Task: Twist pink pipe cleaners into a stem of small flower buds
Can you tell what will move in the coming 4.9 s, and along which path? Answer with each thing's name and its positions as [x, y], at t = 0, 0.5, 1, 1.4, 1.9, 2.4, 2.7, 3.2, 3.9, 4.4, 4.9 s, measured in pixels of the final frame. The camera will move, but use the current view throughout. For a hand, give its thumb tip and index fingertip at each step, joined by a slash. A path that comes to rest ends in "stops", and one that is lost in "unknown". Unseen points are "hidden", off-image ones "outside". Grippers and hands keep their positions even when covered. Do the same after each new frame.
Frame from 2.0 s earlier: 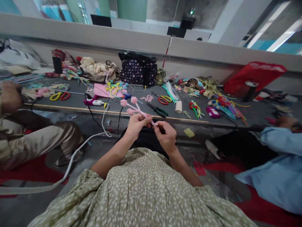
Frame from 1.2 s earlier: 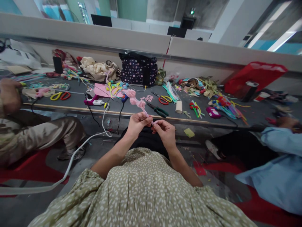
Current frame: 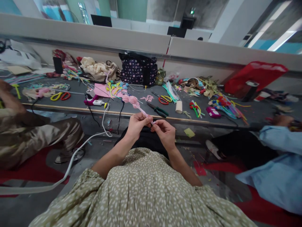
pink pipe cleaner flower stem: [139, 108] [141, 110] [141, 111] [143, 109] [138, 110] [138, 111] [140, 109] [142, 108] [143, 114] [148, 119] [150, 118]
left hand: [153, 118]/[151, 119] [154, 118]/[153, 118] [154, 118]/[152, 118] [154, 118]/[152, 118] [154, 117]/[151, 115] [154, 118]/[151, 120] [155, 120]/[152, 121] [149, 115]/[151, 112] [148, 117]/[148, 118] [151, 124]/[150, 128] [152, 124]/[150, 126]
right hand: [154, 126]/[154, 125] [156, 124]/[156, 124] [155, 126]/[156, 125] [156, 125]/[155, 125] [156, 123]/[156, 121] [156, 124]/[156, 124] [156, 126]/[155, 127] [156, 122]/[153, 122] [150, 125]/[148, 125] [150, 120]/[150, 120] [152, 119]/[151, 118]

